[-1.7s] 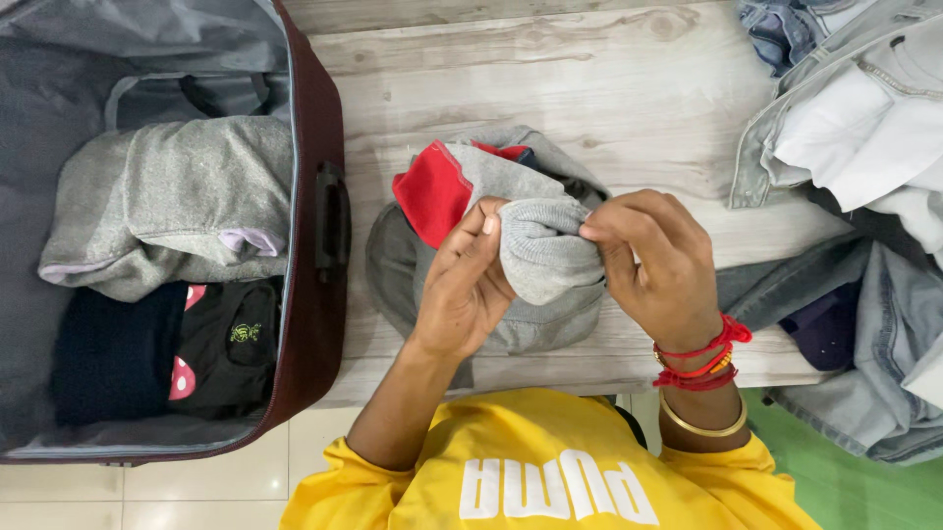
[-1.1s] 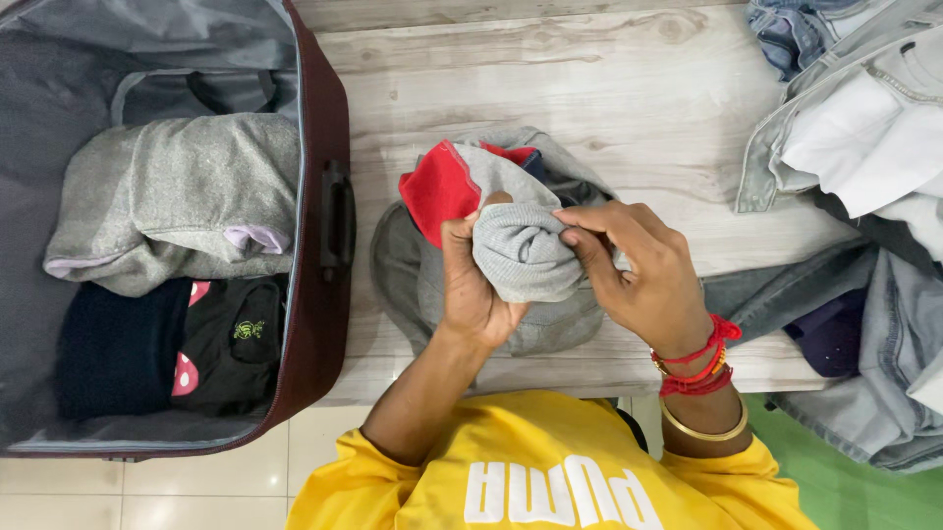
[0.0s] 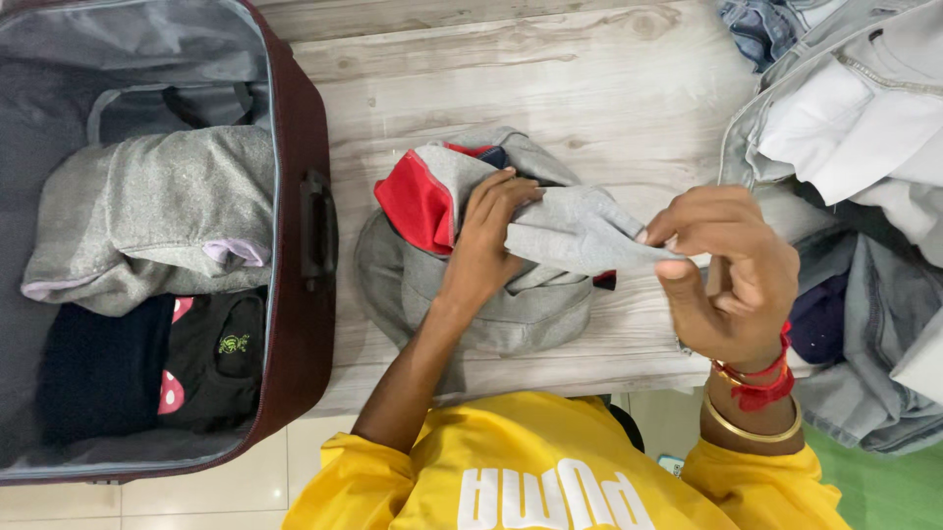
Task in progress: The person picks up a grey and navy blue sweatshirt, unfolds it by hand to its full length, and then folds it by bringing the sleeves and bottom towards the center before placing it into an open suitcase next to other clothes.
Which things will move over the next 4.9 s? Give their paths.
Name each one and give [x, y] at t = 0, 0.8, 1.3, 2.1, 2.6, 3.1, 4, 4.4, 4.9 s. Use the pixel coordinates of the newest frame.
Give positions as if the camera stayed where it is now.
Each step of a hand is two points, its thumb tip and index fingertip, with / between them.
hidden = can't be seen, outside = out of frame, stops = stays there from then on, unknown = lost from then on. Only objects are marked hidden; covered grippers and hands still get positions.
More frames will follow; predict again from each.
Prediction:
grey, navy and red sweatshirt: [494, 243] [495, 241] [490, 242] [544, 216] [587, 210] [602, 192] [576, 211] [566, 224] [540, 234]
left hand: [537, 239]/[536, 191] [505, 242]/[526, 205] [490, 249]/[508, 208] [469, 315]/[462, 269] [444, 303]/[455, 293] [396, 253]/[398, 244] [373, 237]/[359, 228] [411, 196]/[394, 185] [355, 173]/[368, 160]
right hand: [653, 251]/[679, 241] [566, 302]/[578, 261] [632, 231]/[670, 240] [591, 275]/[597, 208] [856, 73]/[858, 100] unknown

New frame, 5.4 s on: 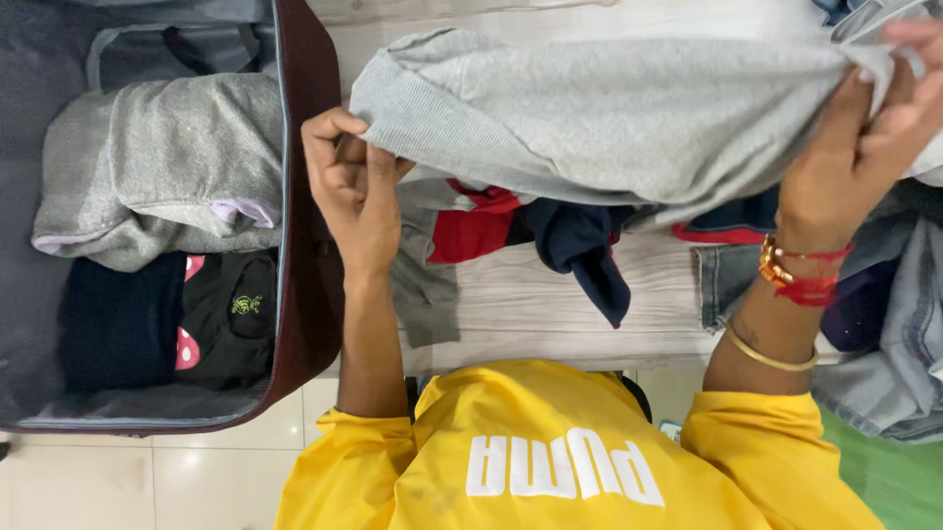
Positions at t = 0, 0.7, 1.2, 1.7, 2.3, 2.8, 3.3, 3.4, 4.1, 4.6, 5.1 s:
grey, navy and red sweatshirt: [597, 155] [600, 162] [603, 161] [597, 156] [540, 228] [532, 215] [585, 219] [600, 214] [642, 184] [578, 141] [555, 171]
left hand: [372, 137]/[353, 128] [525, 152]/[479, 83] [387, 149]/[389, 132] [495, 193]/[477, 162] [478, 181]/[462, 138] [436, 180]/[414, 133] [421, 219]/[425, 175] [412, 231]/[420, 189] [461, 224]/[463, 216] [568, 239]/[576, 195] [530, 304]/[522, 288]
right hand: [837, 87]/[899, 48] [768, 120]/[736, 85] [920, 66]/[881, 8] [719, 144]/[746, 100] [565, 239]/[605, 164] [651, 172]/[647, 139] [870, 118]/[847, 114] [919, 127]/[882, 133] outside [755, 119]/[769, 112] [589, 222]/[613, 156]

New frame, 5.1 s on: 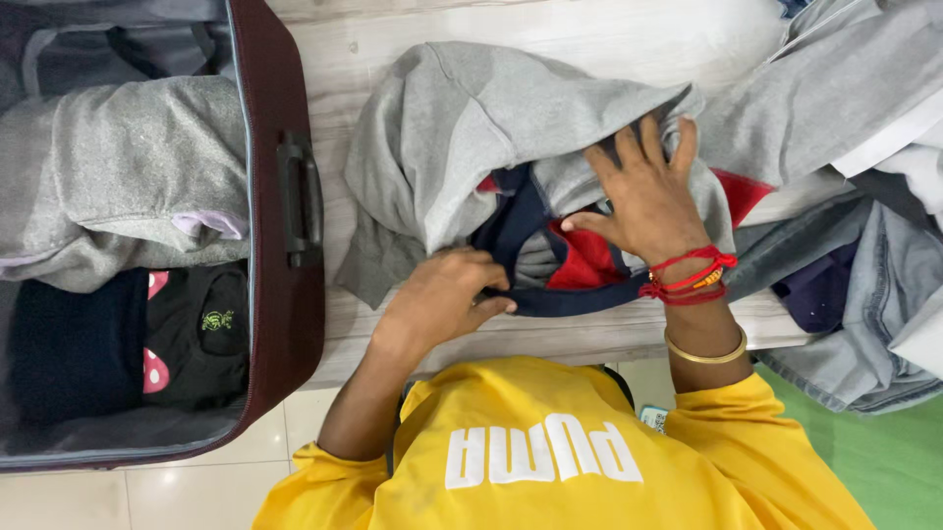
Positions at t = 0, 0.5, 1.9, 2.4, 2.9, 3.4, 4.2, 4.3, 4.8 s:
grey, navy and red sweatshirt: [530, 169] [538, 163] [533, 151] [526, 143] [536, 149] [542, 168] [541, 171] [543, 165] [539, 153]
left hand: [510, 303]/[501, 287] [514, 217]/[483, 143] [489, 124]/[464, 136] [458, 96]/[451, 87] [437, 89]/[437, 81] [529, 181]/[533, 177] [362, 108]/[363, 83] [409, 96]/[400, 73] [474, 144]/[464, 121]
right hand: [565, 219]/[586, 153] [679, 159]/[677, 140] [492, 104]/[509, 56] [510, 79]/[513, 78] [546, 63]/[553, 58] [500, 129]/[499, 108] [498, 123]/[498, 108] [500, 119]/[501, 94] [516, 98]/[516, 97]

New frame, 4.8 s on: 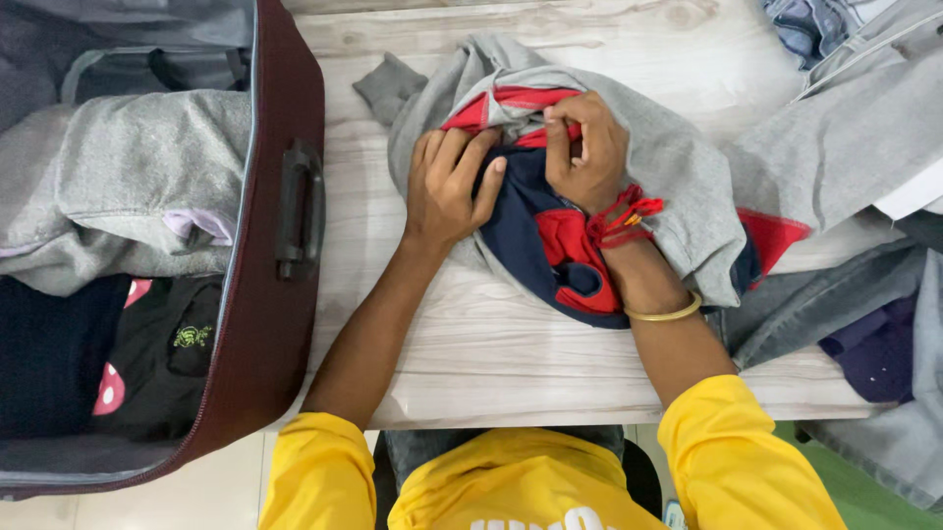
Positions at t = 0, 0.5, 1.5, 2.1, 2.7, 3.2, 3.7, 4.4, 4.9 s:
left hand: [499, 162]/[491, 137] [486, 157]/[477, 103] [487, 150]/[480, 146] [442, 136]/[447, 133] [435, 145]/[440, 149] [462, 167]/[483, 138] [482, 197]/[482, 189] [457, 167]/[466, 133] [494, 162]/[472, 158]
right hand: [547, 121]/[546, 118] [528, 137]/[528, 116] [512, 148]/[530, 135] [496, 152]/[524, 132] [562, 111]/[565, 118] [548, 115]/[535, 102] [520, 133]/[531, 104] [505, 150]/[501, 139] [522, 133]/[528, 133]

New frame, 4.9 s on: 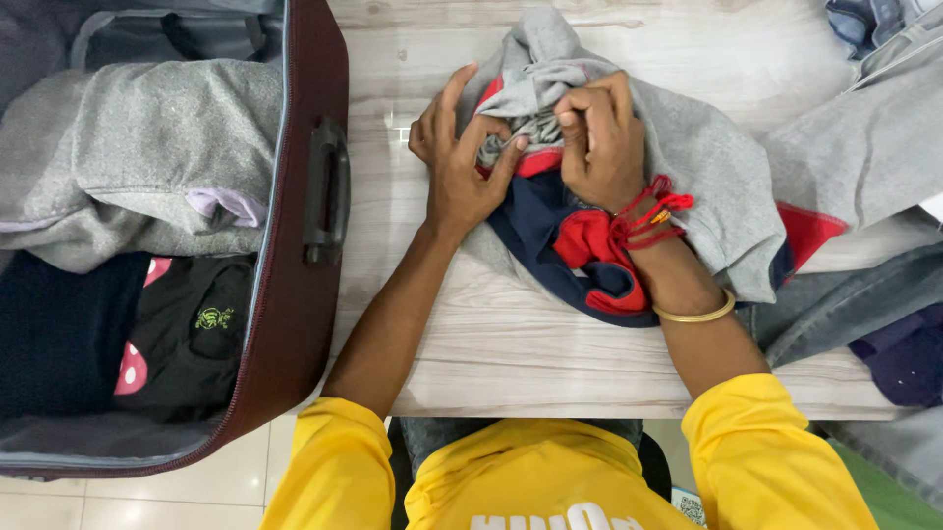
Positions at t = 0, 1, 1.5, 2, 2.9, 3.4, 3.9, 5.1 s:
left hand: [523, 145]/[500, 140] [486, 133]/[498, 120] [530, 151]/[525, 143] [528, 158]/[526, 157] [537, 171]/[521, 169] [512, 151]/[484, 106] [490, 147]/[498, 116] [510, 142]/[509, 136]
right hand: [557, 114]/[562, 114] [541, 135]/[544, 99] [560, 124]/[565, 115] [634, 79]/[623, 64] [548, 133]/[548, 117] [548, 144]/[558, 149] [538, 138]/[544, 119] [527, 151]/[545, 119]

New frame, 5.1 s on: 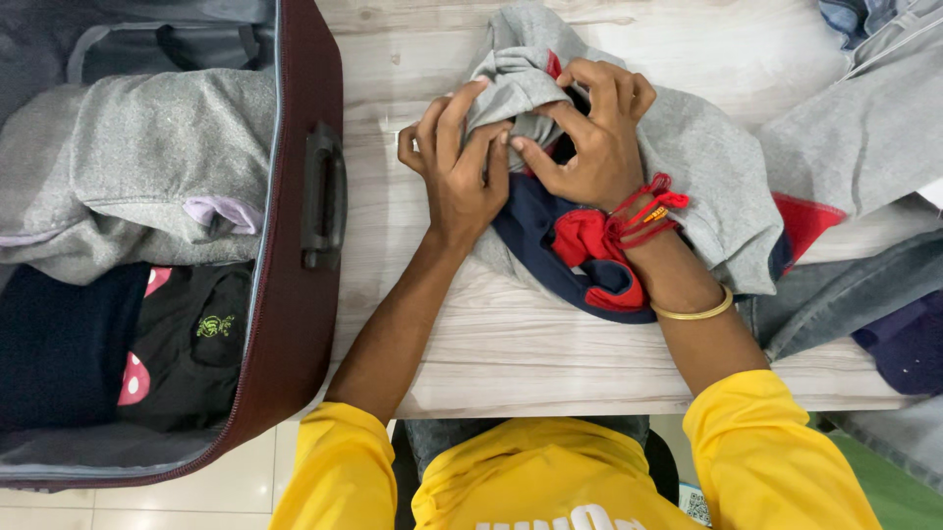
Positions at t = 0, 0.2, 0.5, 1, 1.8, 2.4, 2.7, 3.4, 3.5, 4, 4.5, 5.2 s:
left hand: [505, 136]/[504, 131] [487, 127]/[492, 126] [482, 124]/[485, 116] [494, 146]/[509, 140] [517, 134]/[506, 111] [496, 132]/[498, 122] [500, 139]/[488, 116] [491, 132]/[478, 99] [494, 138]/[487, 104] [476, 131]/[478, 105] [470, 145]/[449, 118] [484, 132]/[490, 125]
right hand: [522, 146]/[540, 113] [537, 141]/[545, 127] [554, 146]/[561, 139] [542, 133]/[543, 131] [569, 108]/[563, 108] [541, 129]/[548, 112] [523, 146]/[528, 128] [531, 143]/[535, 118] [530, 155]/[535, 116] [548, 126]/[553, 109] [585, 85]/[581, 85] [519, 142]/[521, 122]

